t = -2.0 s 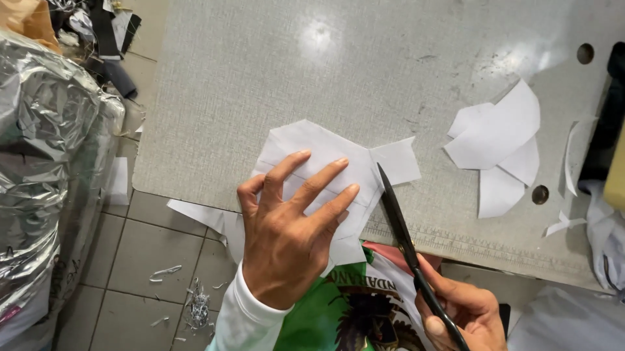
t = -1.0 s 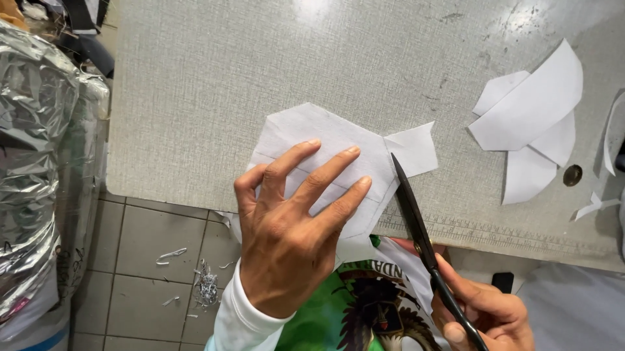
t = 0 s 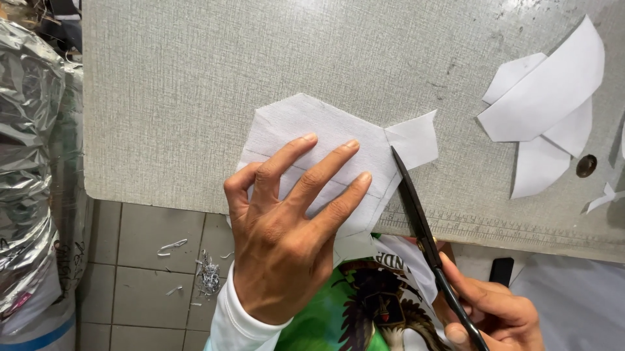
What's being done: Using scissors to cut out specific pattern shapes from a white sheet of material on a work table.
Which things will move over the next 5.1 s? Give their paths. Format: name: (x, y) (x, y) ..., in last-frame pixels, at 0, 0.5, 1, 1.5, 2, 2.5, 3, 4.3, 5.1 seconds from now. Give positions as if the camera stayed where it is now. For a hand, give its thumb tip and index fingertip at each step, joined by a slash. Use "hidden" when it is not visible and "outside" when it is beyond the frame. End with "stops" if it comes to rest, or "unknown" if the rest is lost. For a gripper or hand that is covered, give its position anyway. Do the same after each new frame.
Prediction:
black scissors: (431, 253) (433, 247) (428, 246) (428, 245) (462, 224) (487, 243) (480, 244) (465, 254) (439, 257)
large white pattern sheet with pencil lines: (315, 175) (317, 175) (316, 175) (316, 178) (303, 141) (316, 158) (328, 155) (307, 89) (314, 102)
small white four-sided offcut: hidden hidden hidden (418, 137) (476, 117) (468, 116) stops
left hand: (320, 198)/(364, 182) (326, 196)/(368, 180) (327, 192)/(366, 178) (333, 192)/(369, 180) (312, 184)/(365, 182) (335, 206)/(356, 226) (340, 165)/(350, 162) (322, 138)/(292, 94) (343, 157)/(307, 106)
right hand: (447, 332)/(451, 256) (453, 328)/(453, 247) (444, 325)/(445, 246) (441, 317)/(440, 240) (460, 286)/(471, 224) (485, 301)/(495, 237) (481, 310)/(488, 242) (479, 324)/(479, 254) (473, 328)/(446, 259)

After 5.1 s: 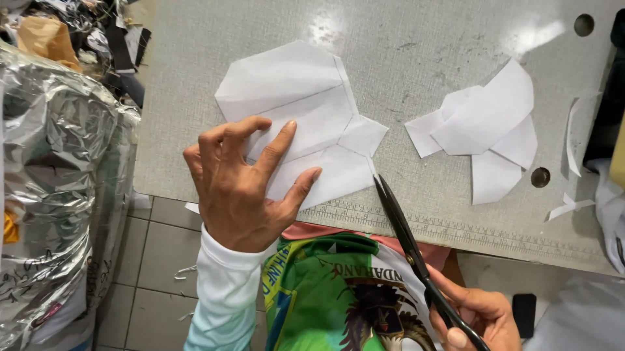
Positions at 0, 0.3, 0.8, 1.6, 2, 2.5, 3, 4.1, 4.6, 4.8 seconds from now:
black scissors: (418, 263) (419, 268) (411, 259) (405, 252) (405, 251) (408, 254) (409, 257) (410, 259) (405, 251) (403, 249)
right hand: (446, 326)/(428, 268) (442, 332)/(429, 276) (426, 321)/(420, 258) (415, 317)/(416, 252) (415, 316)/(418, 253) (416, 320)/(423, 256) (418, 325)/(427, 258) (416, 325)/(428, 260) (416, 319)/(421, 255) (413, 313)/(415, 251)

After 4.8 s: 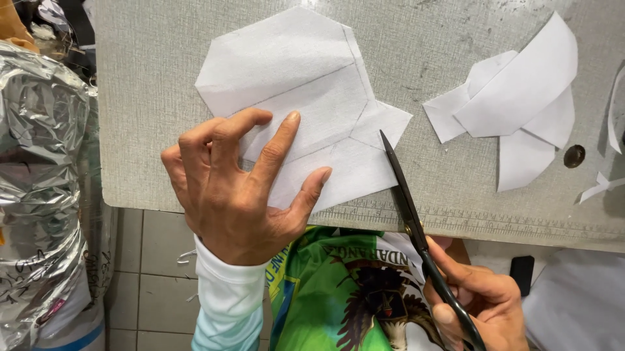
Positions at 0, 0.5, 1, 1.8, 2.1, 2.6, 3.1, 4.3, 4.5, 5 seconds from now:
black scissors: (420, 242) (433, 263) (438, 266) (440, 261) (437, 259) (438, 260) (440, 262) (436, 256) stops
large white pattern sheet with pencil lines: (303, 109) (312, 120) (325, 127) stops
left hand: (328, 160)/(294, 118) (333, 172)/(308, 129) (341, 201)/(319, 142) (335, 206)/(320, 148) stops
right hand: (434, 312)/(433, 242) (469, 335)/(445, 266) (484, 335)/(453, 270) (478, 325)/(452, 259) (476, 323)/(452, 256) (472, 325)/(450, 258) (474, 333)/(457, 262) (471, 330)/(454, 259) (469, 329)/(453, 260) (465, 327)/(447, 256)

